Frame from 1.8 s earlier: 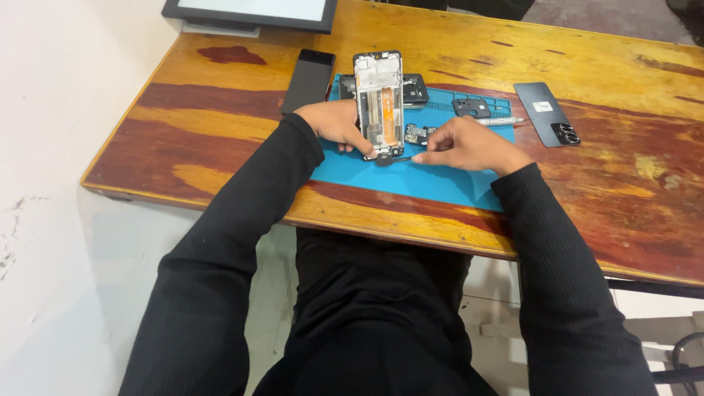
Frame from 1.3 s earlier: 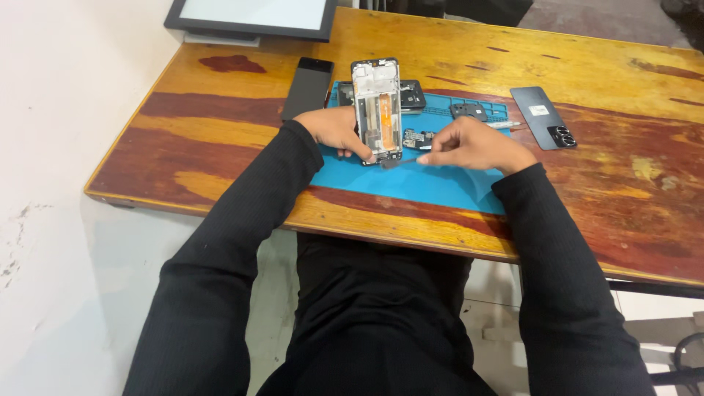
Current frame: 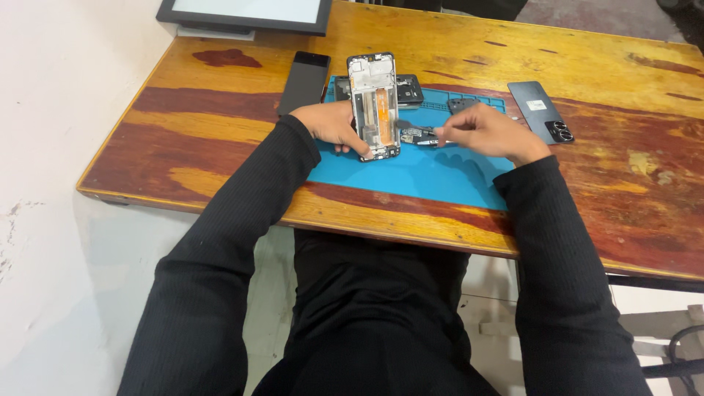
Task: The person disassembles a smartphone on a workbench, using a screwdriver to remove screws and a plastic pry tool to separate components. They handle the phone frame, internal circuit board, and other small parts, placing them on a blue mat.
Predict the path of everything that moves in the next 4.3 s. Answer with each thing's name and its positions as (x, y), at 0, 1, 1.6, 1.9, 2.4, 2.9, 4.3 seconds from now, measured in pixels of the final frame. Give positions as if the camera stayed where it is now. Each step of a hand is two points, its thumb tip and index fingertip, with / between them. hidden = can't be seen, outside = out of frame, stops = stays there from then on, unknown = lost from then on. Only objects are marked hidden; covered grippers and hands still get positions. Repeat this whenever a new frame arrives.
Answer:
smartphone mid-frame: (373, 106) (374, 105) (384, 99) (383, 96) (388, 125) (374, 75) (397, 66)
black cleaning brush: (431, 131) (426, 118) (415, 126) (416, 129) (451, 106) (449, 114) (441, 132)
left hand: (369, 156)/(366, 143) (369, 154)/(365, 144) (375, 154)/(384, 120) (379, 152)/(388, 129) (381, 154)/(375, 142) (397, 129)/(395, 113) (399, 98)/(396, 64)
right hand: (436, 134)/(437, 143) (434, 124)/(446, 136) (422, 132)/(427, 133) (426, 135)/(429, 134) (445, 114)/(456, 110) (440, 123)/(450, 118) (438, 152)/(440, 142)

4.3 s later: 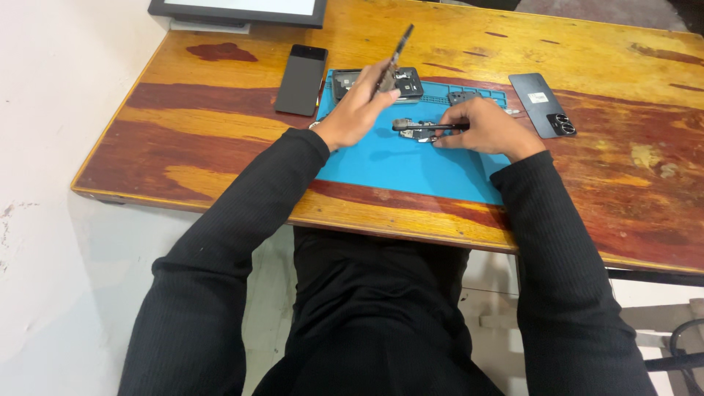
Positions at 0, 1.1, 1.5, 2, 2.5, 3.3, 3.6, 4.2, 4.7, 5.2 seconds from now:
smartphone mid-frame: (394, 61) (365, 89) (370, 99) (372, 99) (373, 106) (373, 106) (377, 108) (385, 128) stops
thin silver blade pry tool: (430, 140) (433, 147) (434, 147) (433, 146) (431, 140) (376, 98) (391, 101) (400, 85) (414, 85) (414, 84)
left hand: (396, 93)/(393, 59) (379, 68)/(386, 73) (356, 51)/(393, 82) (343, 49)/(396, 74) (348, 53)/(399, 77) (353, 51)/(399, 81) (359, 57)/(406, 81) (384, 83)/(413, 118) (383, 83)/(412, 115) (386, 84)/(411, 125)
right hand: (437, 147)/(439, 137) (445, 151)/(443, 140) (441, 152)/(439, 143) (449, 149)/(447, 142) (439, 150)/(439, 146) (411, 107)/(410, 98) (413, 105)/(409, 99) (428, 90)/(421, 82) (429, 90)/(423, 82) (429, 89)/(431, 81)

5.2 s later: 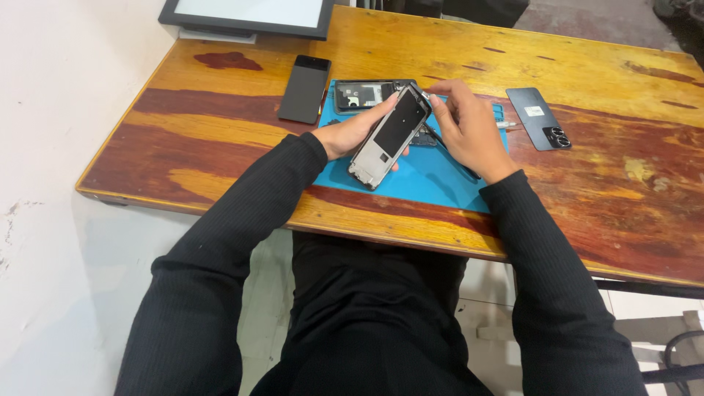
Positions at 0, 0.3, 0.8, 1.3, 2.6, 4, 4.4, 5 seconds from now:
smartphone mid-frame: (389, 137) (380, 140) (380, 142) (380, 125) (384, 107) (387, 113) stops
thin silver blade pry tool: (427, 95) (431, 100) (409, 123) (364, 160) (380, 134) (404, 133) (430, 94) (431, 92)
left hand: (391, 94)/(413, 134) (391, 96)/(406, 140) (394, 99)/(401, 148) (380, 89)/(406, 109) (368, 74)/(404, 99) (377, 79)/(403, 94) (383, 80)/(406, 109) (389, 82)/(408, 108)
right hand: (433, 100)/(434, 92) (433, 104)/(441, 107) (410, 127)/(425, 129) (357, 168)/(379, 162) (380, 146)/(395, 149) (400, 135)/(412, 134) (436, 96)/(443, 100) (429, 93)/(436, 95)

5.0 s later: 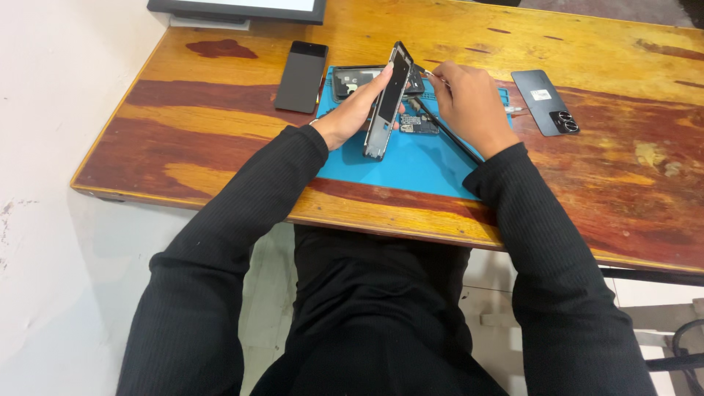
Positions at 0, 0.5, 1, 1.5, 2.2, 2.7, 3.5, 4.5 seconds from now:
thin silver blade pry tool: (432, 76) (433, 76) (435, 79) (434, 77) (428, 89) (429, 94) (423, 105) (413, 103)
right hand: (430, 77)/(438, 78) (431, 77)/(437, 80) (431, 81)/(434, 81) (432, 78)/(434, 77) (428, 92)/(428, 90) (425, 96)/(427, 94) (419, 107)/(419, 102) (419, 113)/(403, 104)

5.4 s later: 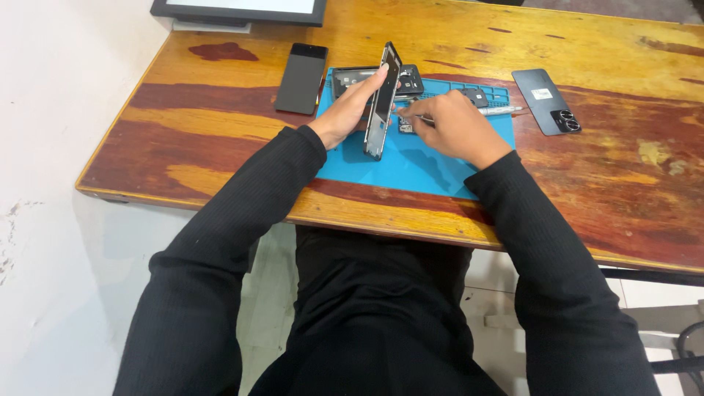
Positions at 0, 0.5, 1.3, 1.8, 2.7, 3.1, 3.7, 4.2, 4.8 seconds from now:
smartphone mid-frame: (383, 101) (382, 102) (381, 101) (382, 101) (379, 104) (386, 110) (387, 112) (387, 111) (387, 117)
thin silver blade pry tool: (411, 116) (410, 123) (403, 139) (402, 150) (382, 136) (413, 79) stops
left hand: (380, 70)/(399, 89) (383, 74)/(401, 89) (382, 73)/(396, 90) (385, 74)/(398, 91) (385, 69)/(403, 86) (387, 74)/(408, 98) (390, 79)/(413, 97) (391, 78)/(413, 98) (392, 83)/(412, 79)
right hand: (416, 122)/(401, 114) (409, 126)/(398, 120) (406, 142)/(398, 137) (403, 155)/(393, 149) (385, 143)/(373, 132) (417, 85)/(419, 95) (423, 78)/(419, 97) stops

